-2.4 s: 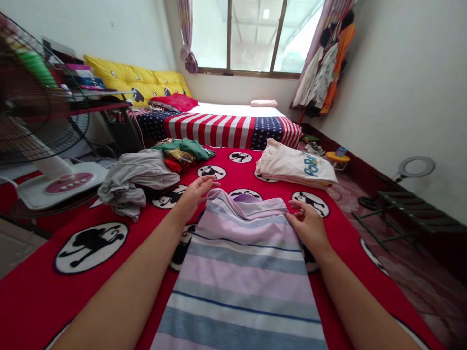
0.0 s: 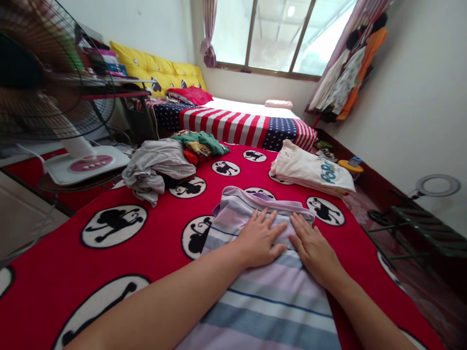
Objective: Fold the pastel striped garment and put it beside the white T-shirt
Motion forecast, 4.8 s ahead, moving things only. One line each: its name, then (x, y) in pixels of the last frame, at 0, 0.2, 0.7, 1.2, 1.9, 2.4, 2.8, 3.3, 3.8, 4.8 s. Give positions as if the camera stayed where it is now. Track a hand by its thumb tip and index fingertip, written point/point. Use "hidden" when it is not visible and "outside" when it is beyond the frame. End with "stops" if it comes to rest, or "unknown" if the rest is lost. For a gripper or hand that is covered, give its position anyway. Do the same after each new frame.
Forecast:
pastel striped shirt: (264, 280) (258, 280) (245, 276) (246, 269) (248, 269) (249, 270) (245, 271) (248, 272) (248, 269) (249, 274)
left hand: (286, 249)/(287, 224) (279, 225)/(281, 221) (220, 205)/(223, 202) (218, 200)/(221, 199) (231, 207)/(235, 203) (235, 198)/(243, 201) (259, 203)/(257, 199) (254, 206)/(258, 205) (243, 191)/(246, 195) (255, 212)/(256, 205)
right hand: (291, 236)/(286, 219) (287, 227)/(284, 218) (229, 208)/(234, 205) (259, 203)/(261, 207) (269, 205)/(268, 207) (266, 205)/(266, 209) (257, 207)/(252, 210) (262, 198)/(259, 196) (266, 191)/(270, 182) (273, 202)/(269, 199)

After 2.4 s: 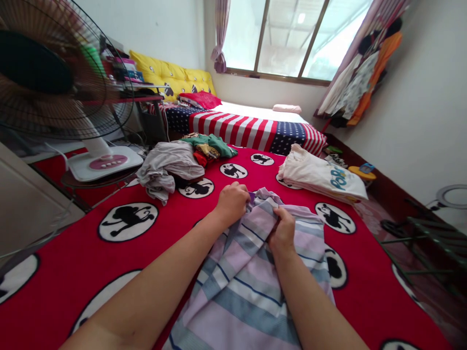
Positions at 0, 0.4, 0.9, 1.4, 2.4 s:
left hand: (243, 200)/(250, 203) (267, 206)/(266, 201) (262, 208)/(266, 208) (252, 193)/(254, 197) (262, 215)/(263, 207)
right hand: (274, 208)/(274, 212) (265, 210)/(260, 212) (270, 201)/(267, 199) (275, 194)/(279, 186) (281, 205)/(277, 202)

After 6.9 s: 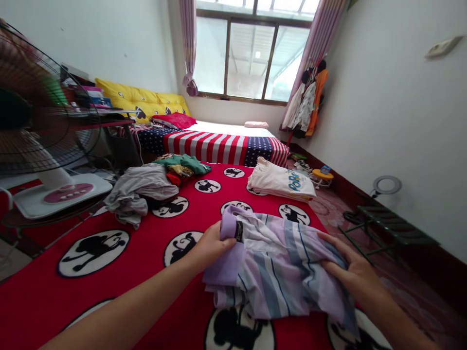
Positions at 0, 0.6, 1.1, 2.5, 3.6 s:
pastel striped shirt: (276, 262) (288, 197) (277, 178) (279, 182) (279, 182)
left hand: (236, 241)/(236, 230) (243, 182)/(242, 154) (251, 185)/(238, 172) unknown
right hand: (321, 259)/(316, 234) (329, 191)/(321, 171) (300, 187)/(306, 182) (237, 240)/(234, 231) (238, 241)/(234, 231)

